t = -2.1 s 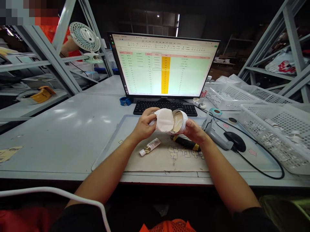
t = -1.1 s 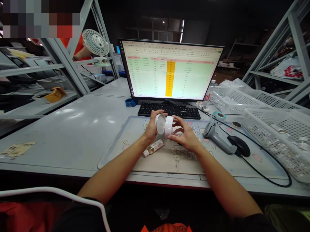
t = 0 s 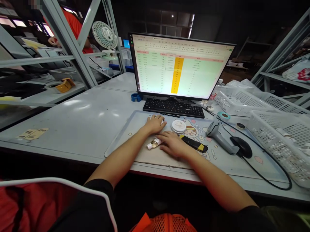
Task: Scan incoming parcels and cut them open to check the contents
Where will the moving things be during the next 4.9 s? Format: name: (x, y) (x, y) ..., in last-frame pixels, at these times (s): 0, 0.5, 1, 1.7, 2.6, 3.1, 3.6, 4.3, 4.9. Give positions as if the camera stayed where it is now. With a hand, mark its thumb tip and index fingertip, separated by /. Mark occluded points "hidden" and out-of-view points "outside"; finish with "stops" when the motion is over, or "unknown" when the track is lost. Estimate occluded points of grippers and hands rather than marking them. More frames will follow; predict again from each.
small bottle with white cap: (155, 144) (172, 124) (176, 124) (176, 121) (166, 117) (160, 113) (152, 111) stops
gray barcode scanner: (221, 137) (221, 137) (215, 131) (210, 130) (214, 136) stops
left hand: (167, 121)/(165, 118) (173, 128)/(173, 125) (173, 127)/(176, 121) (177, 124)/(175, 119) (169, 118)/(165, 117) (163, 113)/(158, 115) (156, 112)/(150, 108) (157, 111)/(150, 104) (188, 117)/(188, 112)
right hand: (161, 144)/(158, 137) (198, 127)/(200, 119) (213, 139)/(217, 136) (208, 138)/(209, 134) (235, 143)/(235, 136) stops

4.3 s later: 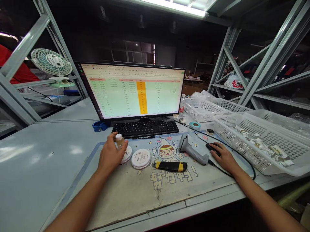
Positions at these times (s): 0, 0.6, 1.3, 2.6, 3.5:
small bottle with white cap: (120, 141) (121, 143) (121, 143) (122, 143) (223, 129)
left hand: (126, 140)/(116, 133) (162, 137)/(161, 132) (177, 132)/(172, 127) (129, 148)/(126, 148) (137, 162)/(132, 144)
right hand: (212, 150)/(208, 145) (211, 150)/(208, 144) (211, 150)/(208, 144) (210, 153)/(208, 146) (218, 126)/(214, 128)

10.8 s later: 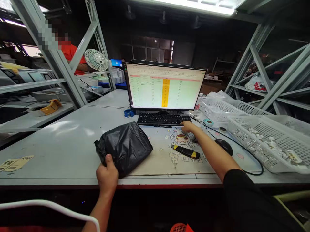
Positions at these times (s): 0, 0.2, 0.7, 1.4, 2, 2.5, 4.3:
black and yellow utility knife: (186, 152) (186, 152) (186, 152) (130, 140) (189, 150) (196, 153) (196, 153)
black plastic parcel bag: (124, 148) (127, 148) (134, 151) (137, 158) (152, 156) (149, 170) hidden
pale translucent product pouch: hidden hidden hidden hidden hidden (155, 173) (150, 139)
left hand: (109, 154)/(114, 163) (113, 154)/(117, 161) (116, 152)/(120, 159) (115, 159)/(118, 170) (135, 157)/(127, 149) (161, 196)/(158, 202) (149, 140)/(144, 135)
right hand: (182, 127)/(182, 123) (178, 128)/(181, 125) (176, 137)/(176, 131) (139, 144)/(131, 138) (195, 154)/(191, 146) (147, 152)/(145, 143) (301, 165)/(296, 157)

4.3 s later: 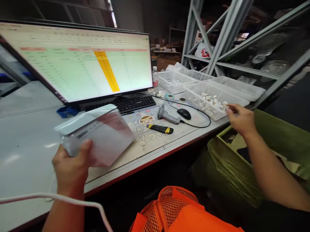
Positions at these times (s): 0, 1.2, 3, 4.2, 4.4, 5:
gray barcode scanner: (167, 115) (159, 110) (173, 119) stops
pale translucent product pouch: (97, 137) (110, 128) hidden hidden hidden hidden
left hand: (93, 138)/(88, 134) (108, 127)/(102, 116) (62, 166)/(68, 166) (57, 168)/(66, 169) stops
right hand: (228, 111)/(225, 107) (160, 119)/(162, 115) (193, 114)/(195, 110) (184, 113)/(183, 109) stops

